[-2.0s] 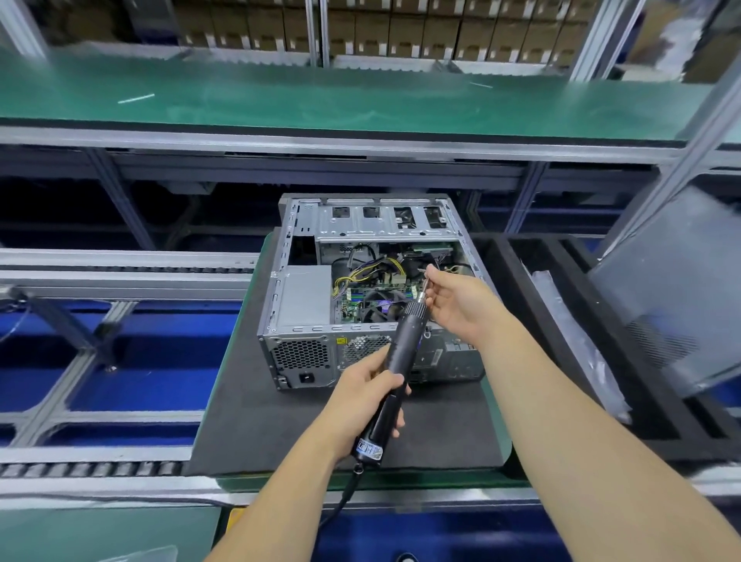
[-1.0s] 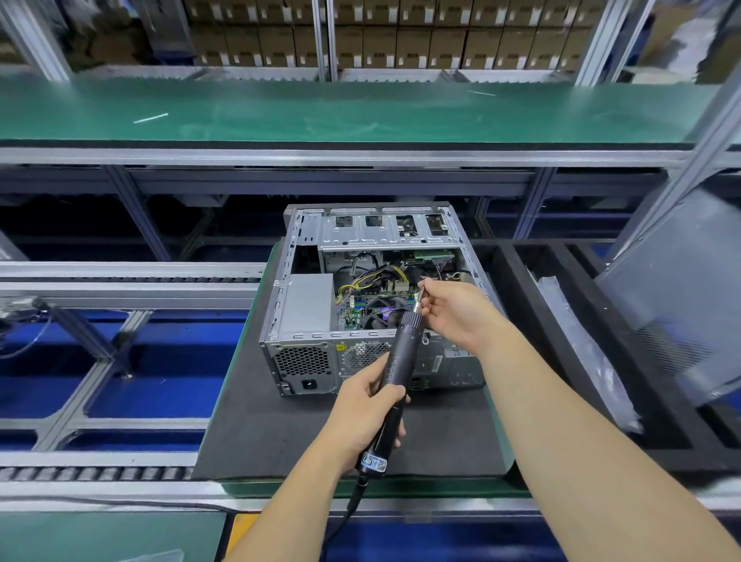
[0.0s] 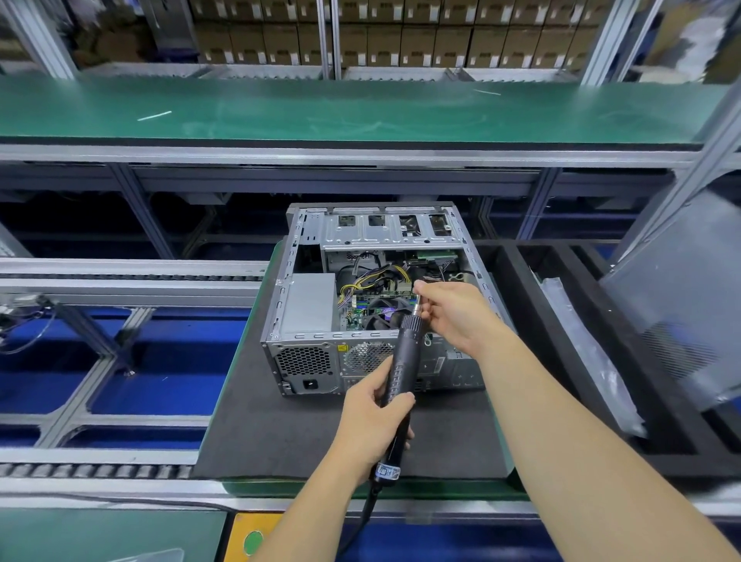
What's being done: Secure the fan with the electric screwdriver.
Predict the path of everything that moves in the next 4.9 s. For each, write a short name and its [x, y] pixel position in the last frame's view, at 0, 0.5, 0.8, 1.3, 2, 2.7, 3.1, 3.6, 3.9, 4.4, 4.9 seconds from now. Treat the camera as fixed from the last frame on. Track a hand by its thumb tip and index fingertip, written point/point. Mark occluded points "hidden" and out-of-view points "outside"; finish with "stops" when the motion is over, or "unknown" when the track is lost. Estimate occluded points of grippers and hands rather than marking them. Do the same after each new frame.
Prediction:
black electric screwdriver: [401, 392] [415, 385] [431, 363] [455, 377] [448, 399] [433, 464] [424, 477] [424, 471] stops
small black screw: [418, 287] [416, 276] [417, 253] [450, 278] [445, 293] [424, 346] [406, 358] stops
left hand: [412, 398]/[400, 353] [411, 383]/[405, 355] [426, 357]/[427, 337] [405, 310]/[389, 314] [373, 323]/[386, 318] [379, 319]/[366, 334] stops
right hand: [412, 289]/[410, 295] [452, 291]/[443, 314] [428, 354]/[416, 346] [448, 366]/[440, 361] [439, 394]/[433, 394] [421, 459]/[417, 446] [409, 471]/[409, 453] [408, 465]/[408, 446] stops

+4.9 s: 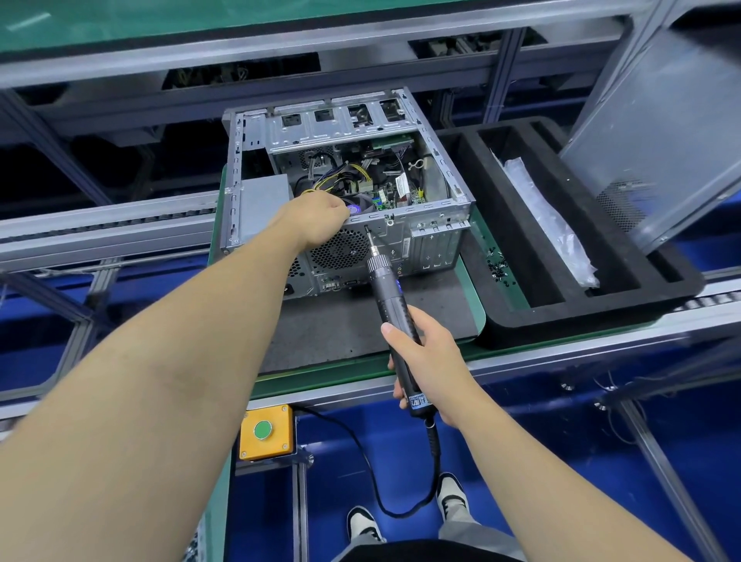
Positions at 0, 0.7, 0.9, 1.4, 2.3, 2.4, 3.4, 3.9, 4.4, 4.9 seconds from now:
left hand: [339, 214]/[329, 226] [334, 210]/[325, 225] [334, 209]/[324, 224] [334, 210]/[323, 223] [333, 211]/[324, 224] [333, 211]/[324, 224] [364, 229]/[362, 221] [354, 245]/[359, 222] stops
right hand: [382, 324]/[382, 311] [384, 335]/[382, 323] [383, 331]/[383, 319] [382, 326]/[380, 315] [381, 322]/[380, 315] [381, 321]/[380, 315] [368, 315]/[375, 334] [362, 307]/[373, 327] stops

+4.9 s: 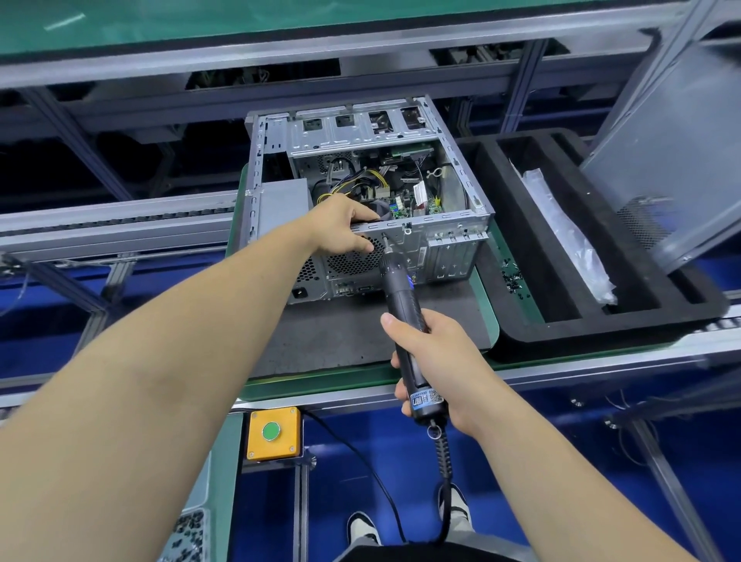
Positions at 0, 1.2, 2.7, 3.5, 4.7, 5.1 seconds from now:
black electric screwdriver: [410, 336] [407, 334] [536, 235] [599, 270] [578, 280] [569, 278]
left hand: [370, 251]/[377, 224] [372, 247]/[377, 224] [498, 215]/[494, 207] [511, 284]/[519, 288] [506, 282]/[514, 281] [503, 266]/[509, 262]
right hand: [381, 314]/[390, 332] [376, 320]/[388, 331] [509, 226]/[515, 233] [577, 268]/[588, 274] [560, 273]/[561, 280] [551, 273]/[556, 279]

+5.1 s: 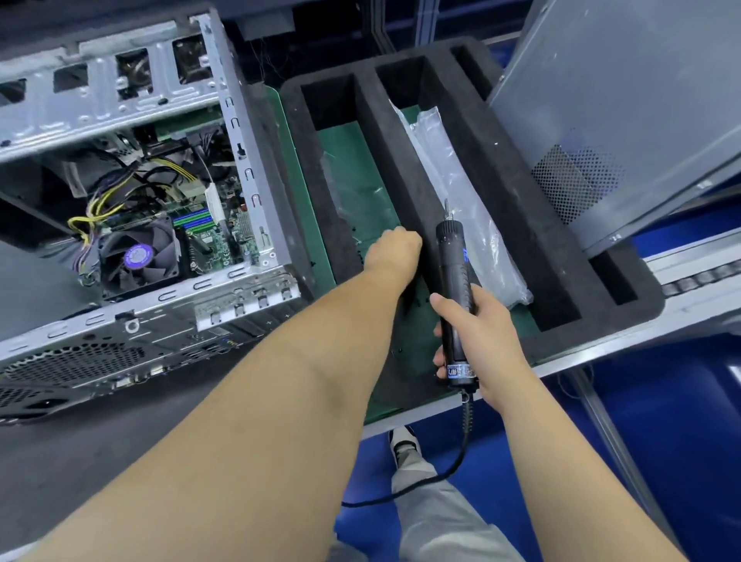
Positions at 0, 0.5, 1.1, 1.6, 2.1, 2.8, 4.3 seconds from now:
left hand: [391, 262]/[402, 252] [404, 284]/[411, 281] [402, 283]/[411, 285] [375, 273]/[375, 265] [371, 270]/[379, 263] [371, 265]/[382, 269] [400, 280]/[402, 283]

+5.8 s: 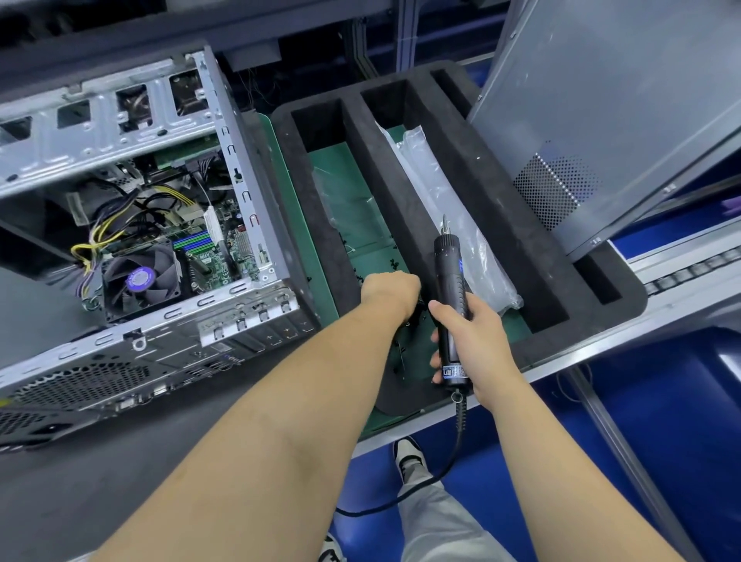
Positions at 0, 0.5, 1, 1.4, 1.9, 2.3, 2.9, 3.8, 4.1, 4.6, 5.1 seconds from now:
black electric screwdriver: [452, 309] [452, 310] [450, 310] [450, 309] [450, 310] [451, 311] [452, 311] [446, 312] [445, 312] [368, 414] [227, 533]
long thin metal bit: hidden hidden hidden hidden [394, 292] [395, 304] [396, 321] [404, 375] [404, 375] hidden hidden
left hand: [394, 305]/[402, 302] [412, 312]/[412, 295] [419, 319]/[423, 328] [417, 298]/[423, 293] [380, 265]/[394, 252] [381, 260]/[395, 250] [376, 254]/[396, 249] [376, 280]/[384, 280] [394, 281]/[396, 275] [307, 359]/[309, 367] [169, 411]/[166, 417]
right hand: [430, 303]/[435, 307] [429, 303]/[435, 310] [430, 305]/[436, 311] [430, 303]/[434, 307] [429, 302]/[433, 307] [429, 303]/[434, 308] [429, 304]/[433, 308] [423, 306]/[429, 313] [422, 307]/[427, 311] [337, 410]/[354, 407] outside/[221, 495]

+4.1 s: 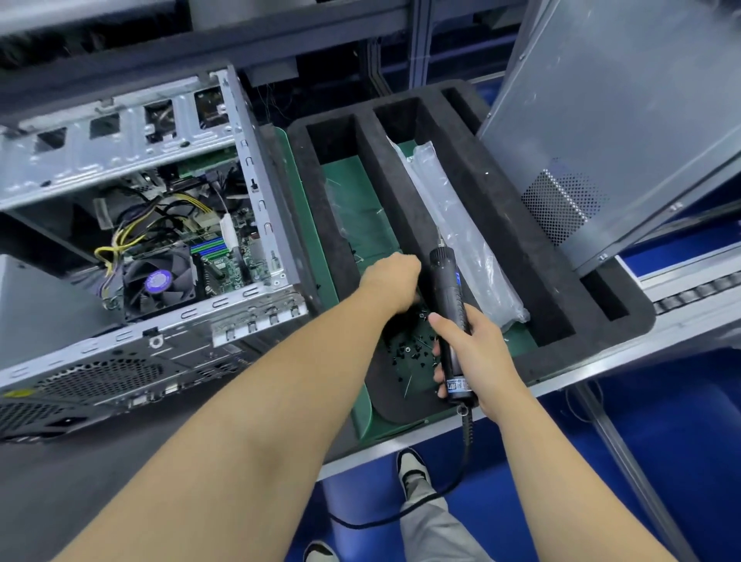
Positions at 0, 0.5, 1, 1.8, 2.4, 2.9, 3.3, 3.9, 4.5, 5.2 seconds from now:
black electric screwdriver: [452, 322] [373, 419] [233, 529] outside outside outside outside outside outside outside
small black screw: hidden hidden [169, 404] [122, 405] [45, 409] [17, 400] [11, 403] outside outside outside
left hand: [403, 291]/[405, 285] [315, 363]/[317, 371] [182, 408]/[179, 413] [127, 401]/[128, 406] [79, 389]/[88, 385] [55, 383]/[71, 379] [51, 385]/[62, 383] [81, 396]/[85, 349] [64, 373]/[76, 324] [73, 370]/[79, 315]
right hand: [429, 316]/[434, 321] [344, 413]/[360, 411] outside/[228, 492] outside/[144, 541] outside/[99, 528] outside/[71, 529] outside/[60, 535] outside/[43, 558] outside outside

